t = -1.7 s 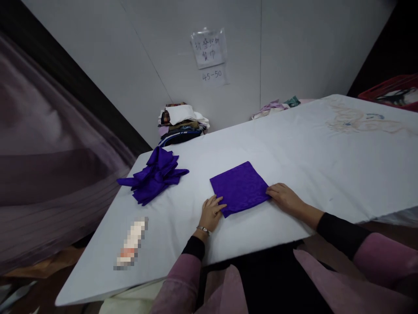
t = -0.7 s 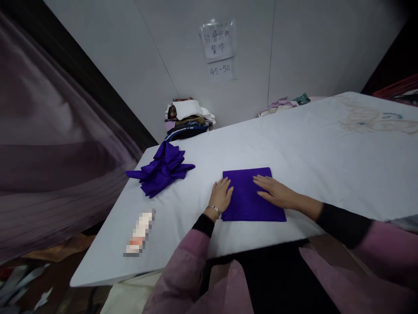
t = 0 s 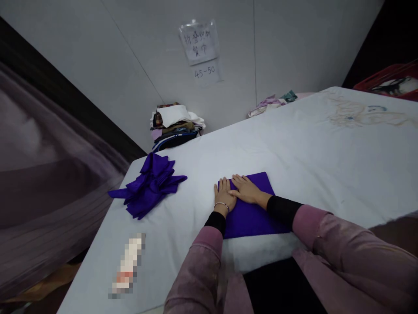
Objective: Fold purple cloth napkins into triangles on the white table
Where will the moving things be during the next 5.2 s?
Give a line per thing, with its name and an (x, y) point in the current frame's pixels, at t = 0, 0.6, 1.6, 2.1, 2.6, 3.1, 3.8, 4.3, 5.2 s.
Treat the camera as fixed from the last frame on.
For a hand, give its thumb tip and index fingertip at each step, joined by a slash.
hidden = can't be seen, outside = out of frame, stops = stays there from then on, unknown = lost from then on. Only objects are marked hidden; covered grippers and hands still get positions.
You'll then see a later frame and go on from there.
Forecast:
left hand: (234, 191)/(229, 179) (240, 180)/(231, 182) (224, 180)/(222, 182) (217, 185)/(215, 182) (230, 212)/(225, 201) (235, 241)/(226, 224) (237, 247)/(227, 229) (237, 249)/(227, 230) (226, 201)/(225, 191)
right hand: (229, 192)/(230, 179) (249, 177)/(251, 178) (257, 172)/(255, 168) (257, 170)/(254, 166) (221, 189)/(218, 186) (221, 185)/(219, 185) (221, 206)/(217, 193) (220, 182)/(219, 176) (235, 202)/(228, 192)

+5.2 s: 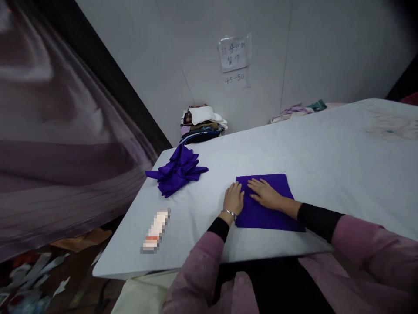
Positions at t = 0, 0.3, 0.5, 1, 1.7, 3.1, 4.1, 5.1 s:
purple cloth napkin: (265, 202) (265, 203) (266, 203) (267, 201) (265, 200) (256, 197) (254, 196) (253, 197)
left hand: (243, 193)/(243, 185) (250, 186)/(247, 177) (252, 185)/(247, 178) (252, 183)/(245, 175) (274, 226)/(278, 222) (233, 214)/(231, 204) (232, 216)/(229, 208) (230, 220)/(229, 212)
right hand: (251, 196)/(245, 186) (250, 187)/(248, 178) (253, 189)/(252, 179) (285, 181)/(282, 174) (306, 210)/(291, 202) (262, 186)/(258, 185) (259, 184)/(255, 178) (256, 184)/(253, 179)

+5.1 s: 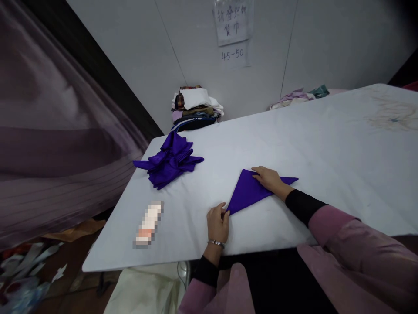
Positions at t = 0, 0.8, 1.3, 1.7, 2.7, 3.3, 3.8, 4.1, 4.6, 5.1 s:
left hand: (226, 212)/(226, 205) (228, 210)/(227, 203) (264, 202)/(252, 185) (259, 199)/(259, 185) (262, 202)/(251, 184) (262, 204)/(253, 185) (222, 224)/(216, 209) (227, 224)/(226, 218) (225, 220)/(226, 220) (224, 220)/(227, 221)
right hand: (254, 175)/(251, 170) (254, 176)/(252, 170) (253, 176)/(251, 170) (234, 205)/(229, 185) (273, 175)/(270, 163) (250, 201)/(243, 184) stops

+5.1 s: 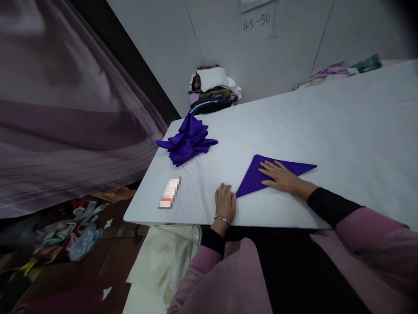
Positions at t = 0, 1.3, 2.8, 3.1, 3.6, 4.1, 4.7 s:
left hand: (233, 197)/(236, 198) (277, 202)/(260, 181) (268, 185)/(256, 170) stops

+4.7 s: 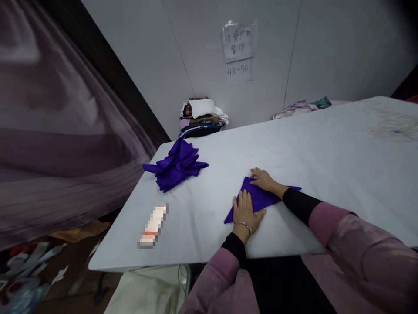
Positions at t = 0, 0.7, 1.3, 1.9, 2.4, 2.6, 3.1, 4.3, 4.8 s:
right hand: (251, 182)/(250, 180) (250, 182)/(249, 180) (248, 181)/(248, 182) (249, 180)/(245, 172) (249, 180)/(246, 172) (249, 180)/(246, 172) (248, 180)/(245, 174) (249, 179)/(250, 181) (249, 179)/(249, 180)

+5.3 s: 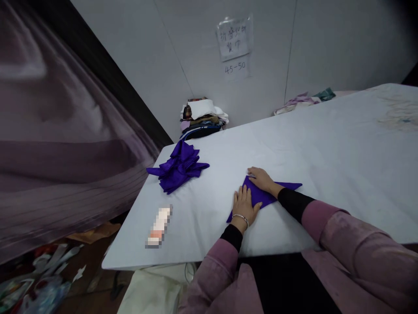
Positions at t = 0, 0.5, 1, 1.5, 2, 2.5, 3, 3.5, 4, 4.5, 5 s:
left hand: (260, 202)/(251, 188) (255, 203)/(252, 189) (258, 202)/(249, 189) (256, 203)/(250, 189) (258, 204)/(246, 190) (216, 220)/(210, 211) (232, 215)/(230, 213) (234, 217)/(232, 219) (230, 219)/(231, 221) (269, 198)/(254, 183) unknown
right hand: (250, 178)/(247, 174) (245, 205)/(238, 187) (271, 185)/(266, 169) (249, 198)/(244, 181) (255, 193)/(249, 178) (256, 189)/(251, 175) (251, 181)/(250, 178) (252, 179)/(251, 179) (250, 178)/(251, 179) (250, 177)/(249, 172) (247, 206)/(241, 187)

